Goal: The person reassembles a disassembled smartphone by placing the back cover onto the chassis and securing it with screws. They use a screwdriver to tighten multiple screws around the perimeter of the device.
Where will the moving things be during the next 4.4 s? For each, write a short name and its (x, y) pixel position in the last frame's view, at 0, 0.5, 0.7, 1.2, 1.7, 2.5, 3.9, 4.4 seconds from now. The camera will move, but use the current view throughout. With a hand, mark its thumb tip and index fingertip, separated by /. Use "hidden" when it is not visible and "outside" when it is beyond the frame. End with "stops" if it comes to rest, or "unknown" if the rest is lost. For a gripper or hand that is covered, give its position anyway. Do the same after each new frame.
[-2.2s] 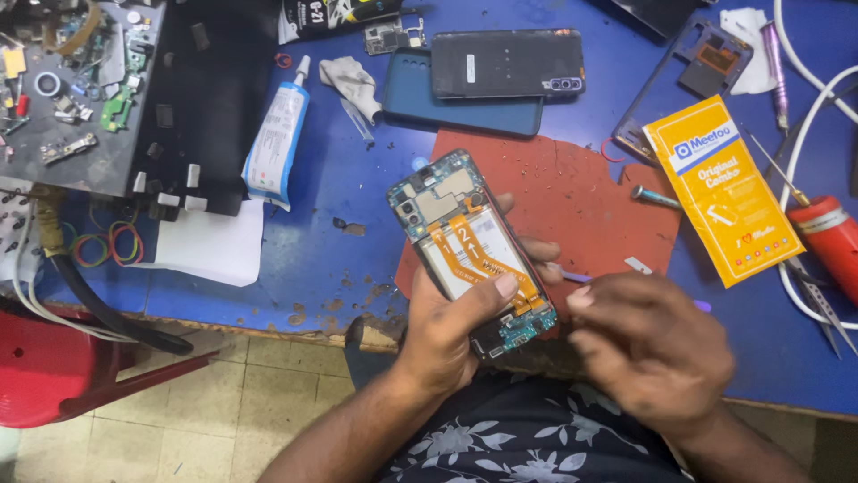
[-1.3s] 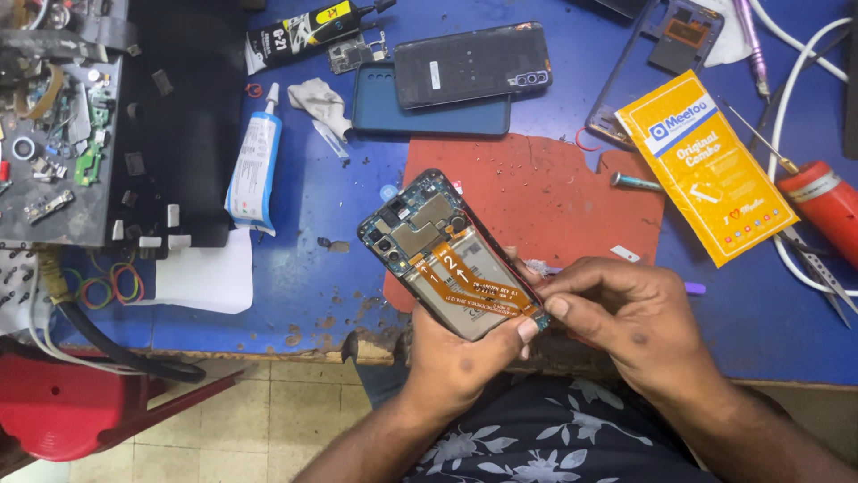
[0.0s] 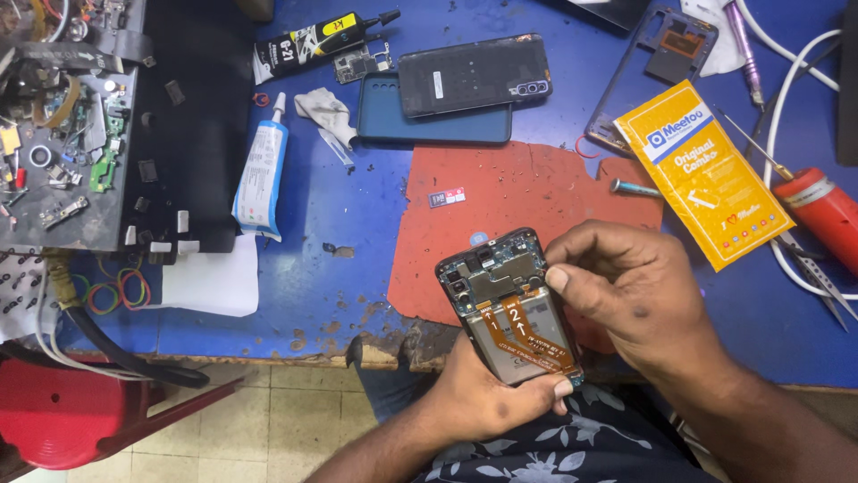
opened smartphone chassis with screen: (509, 311) (512, 309) (516, 307) (524, 312) (522, 313) (498, 349) (466, 307) (474, 302)
left hand: (562, 385)/(561, 356) (559, 385)/(569, 349) (555, 379)/(558, 349) (553, 385)/(552, 351) (549, 386)/(548, 354) (481, 301)/(520, 270) (412, 250)/(423, 197) (433, 282)/(426, 202)
right hand: (557, 276)/(547, 270) (567, 276)/(550, 272) (563, 273)/(548, 274) (556, 287)/(550, 281) (554, 289)/(551, 280) (529, 327)/(526, 320) (526, 329)/(507, 286) (539, 308)/(524, 269)

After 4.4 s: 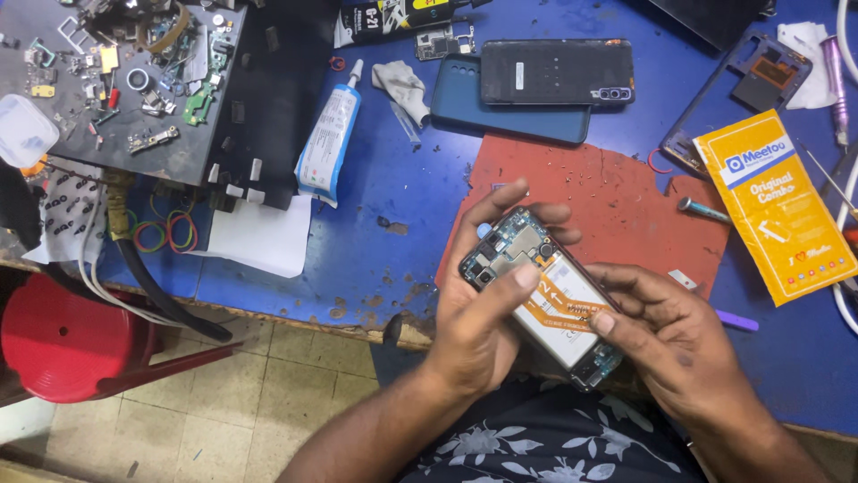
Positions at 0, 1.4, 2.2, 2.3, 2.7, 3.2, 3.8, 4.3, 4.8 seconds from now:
opened smartphone chassis with screen: (543, 298) (477, 338) (493, 334) (499, 332) (517, 339) (516, 364) stops
white cleaning tissue: (810, 64) (810, 64) outside outside outside (509, 295) (495, 305) (494, 306) (502, 289)
left hand: (525, 270)/(520, 189) (443, 271)/(491, 245) (468, 276)/(503, 254) (474, 276)/(510, 255) (464, 250)/(534, 246) (488, 253)/(572, 267) (471, 254)/(567, 272) (470, 255)/(569, 277) (480, 252)/(571, 280)
right hand: (600, 313)/(584, 273) (566, 205)/(557, 185) outside outside outside (528, 325)/(521, 300) (521, 338)/(508, 307) (522, 336)/(508, 307) (523, 324)/(512, 295)

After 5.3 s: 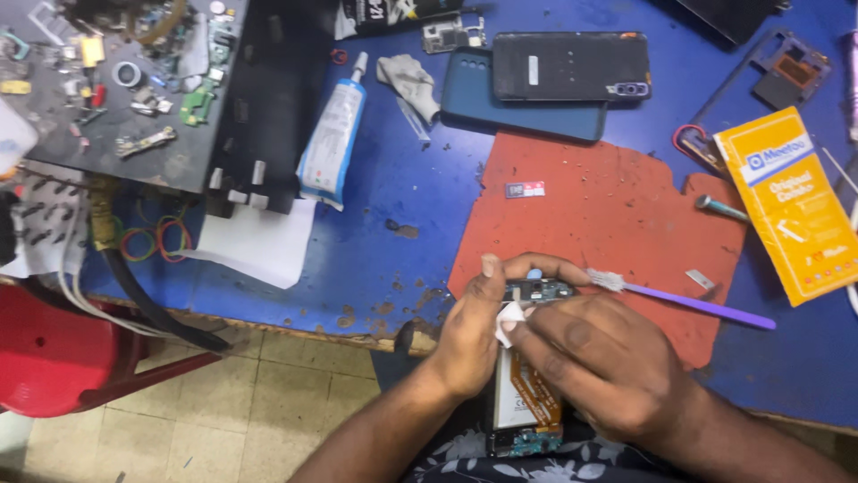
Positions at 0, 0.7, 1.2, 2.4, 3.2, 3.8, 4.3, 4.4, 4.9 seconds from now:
opened smartphone chassis with screen: (523, 376) (536, 360) (531, 364) (506, 328) (517, 283) (511, 267) (504, 250) (516, 256) (548, 342)
purple phone back frame: (757, 87) (757, 87) (741, 72) outside (661, 258) (504, 258) (498, 243) (517, 254) (543, 288)
white cleaning tissue: (509, 322) (783, 241) stops
left hand: (479, 257)/(575, 282) (467, 256)/(562, 270) (455, 252)/(554, 261) (397, 242)/(484, 222) (406, 228)/(476, 176) (405, 248)/(482, 177) (475, 242)/(460, 166) (494, 265)/(460, 159) (535, 328)/(545, 291)
right hand: (539, 361)/(522, 328) outside (706, 95)/(771, 30) outside (681, 313)/(671, 204) (510, 340)/(482, 289) (554, 316)/(531, 275) (568, 302)/(565, 265) (599, 358)/(591, 294)

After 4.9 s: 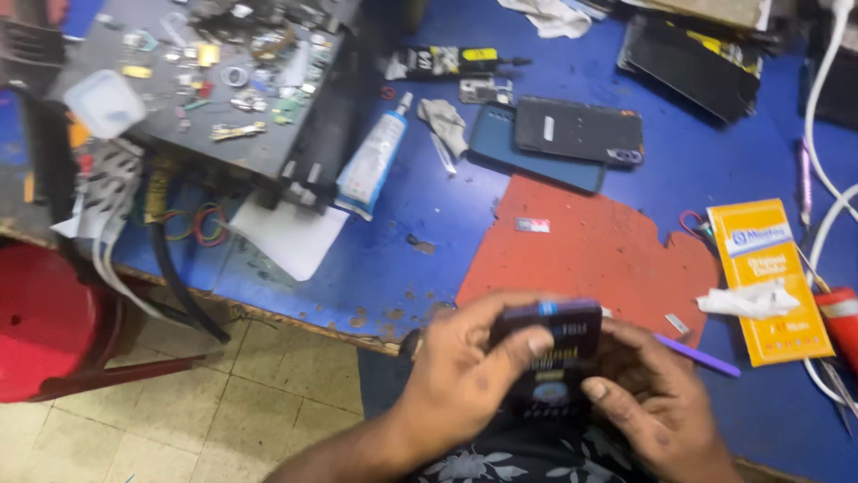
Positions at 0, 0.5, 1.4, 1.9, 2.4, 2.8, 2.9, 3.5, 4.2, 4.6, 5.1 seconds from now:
opened smartphone chassis with screen: (547, 360) (568, 405) (566, 409) (516, 361) (520, 336) (515, 328) (514, 321) (576, 309) (612, 321) (604, 330) (598, 322)
purple phone back frame: (547, 311) (568, 400) (562, 404) (514, 326) (522, 328) (516, 321) (515, 315) (575, 315) (612, 321) (604, 330) (598, 322)
left hand: (542, 335)/(552, 306) (565, 416)/(578, 382) (566, 427)/(571, 390) (492, 344)/(485, 324) (511, 326)/(479, 297) (505, 324)/(479, 296) (504, 316)/(474, 289) (556, 312)/(529, 249) (598, 332)/(600, 303) (597, 340)/(601, 311) (585, 335)/(586, 304)
right hand: (590, 385)/(587, 326) (602, 419)/(600, 393) (582, 418)/(582, 388) (578, 401)/(586, 344) (581, 368)/(598, 348) (569, 355)/(588, 334) (566, 351)/(582, 330) (654, 331)/(655, 298) (622, 341)/(634, 307) (622, 349)/(636, 322) (621, 335)/(637, 313)

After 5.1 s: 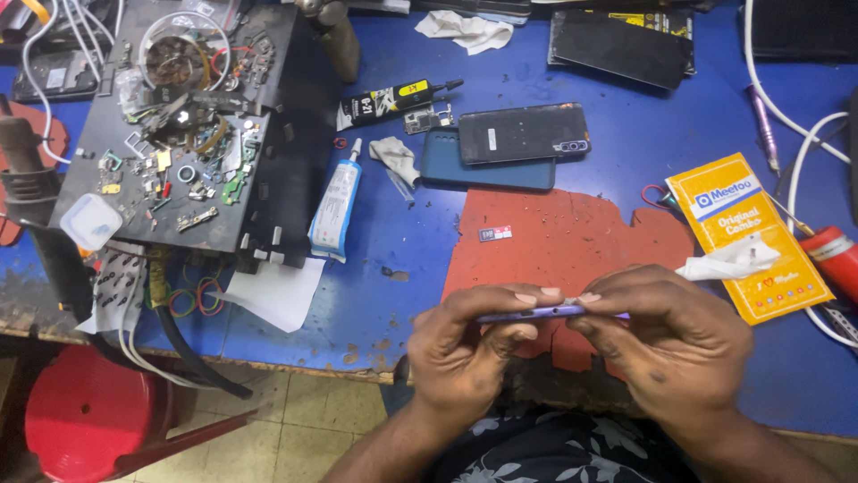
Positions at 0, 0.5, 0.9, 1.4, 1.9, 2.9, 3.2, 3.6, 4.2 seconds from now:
opened smartphone chassis with screen: (550, 313) (481, 316) (478, 310) (480, 309) (573, 321) (545, 335) (555, 328) (624, 184) (616, 196)
purple phone back frame: (550, 313) (481, 316) (478, 310) (480, 309) (572, 305) (530, 303) (538, 297) (615, 139) (607, 165)
left hand: (532, 329)/(522, 300) (490, 320)/(474, 304) (436, 320)/(415, 304) (460, 310)/(439, 293) (523, 329)/(510, 287) (529, 339)/(522, 283) (543, 332)/(534, 274) (610, 184)/(609, 126) (610, 197)/(610, 148)
right hand: (585, 320)/(592, 296) (533, 323)/(535, 302) (536, 320)/(531, 302) (526, 324)/(530, 296) (590, 338)/(621, 308) (555, 369)/(559, 294) (560, 361)/(567, 289) (620, 230)/(656, 138) (614, 234)/(649, 154)

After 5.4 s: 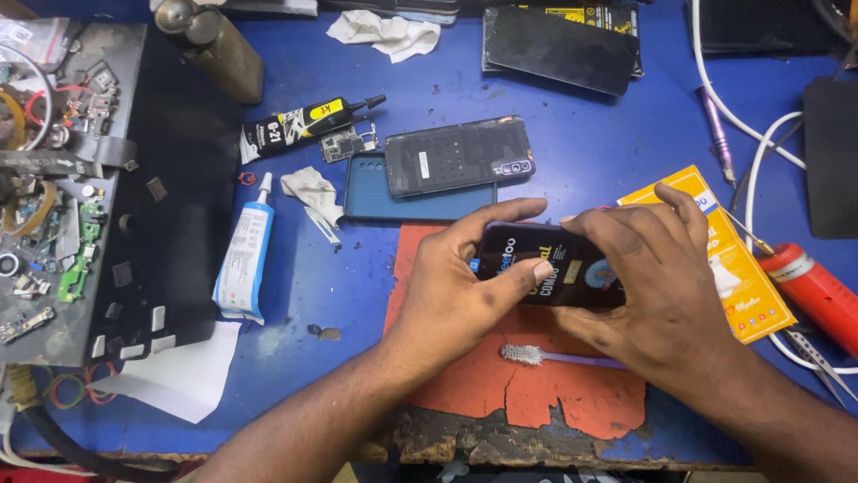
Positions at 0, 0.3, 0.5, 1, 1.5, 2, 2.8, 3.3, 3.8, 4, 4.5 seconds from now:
opened smartphone chassis with screen: (556, 266) (556, 266) (556, 267) (560, 266) (572, 229) (513, 228) (272, 359) (311, 384) (342, 388) (341, 385) (339, 377)
purple phone back frame: (543, 227) (542, 227) (543, 228) (543, 228) (574, 193) (513, 228) (288, 322) (312, 362) (345, 366) (344, 361) (344, 351)
SIM tray with cards: hidden hidden hidden hidden hidden hidden (406, 285) (455, 336) (445, 363) (442, 360) (434, 369)
left hand: (544, 268)/(540, 209) (544, 269)/(541, 206) (543, 271)/(541, 208) (542, 269)/(539, 207) (535, 243)/(525, 171) (474, 290)/(487, 253) (325, 387)/(321, 359) (369, 409)/(350, 365) (402, 400)/(377, 365) (403, 393)/(378, 359) (402, 386)/(383, 352)
right hand: (554, 310)/(578, 225) (556, 311)/(578, 224) (556, 314)/(579, 224) (553, 313)/(573, 223) (634, 238)/(635, 190) (624, 271)/(639, 152) (425, 284)/(415, 260) (472, 340)/(462, 308) (460, 376)/(466, 329) (456, 374)/(467, 334) (456, 383)/(449, 363)

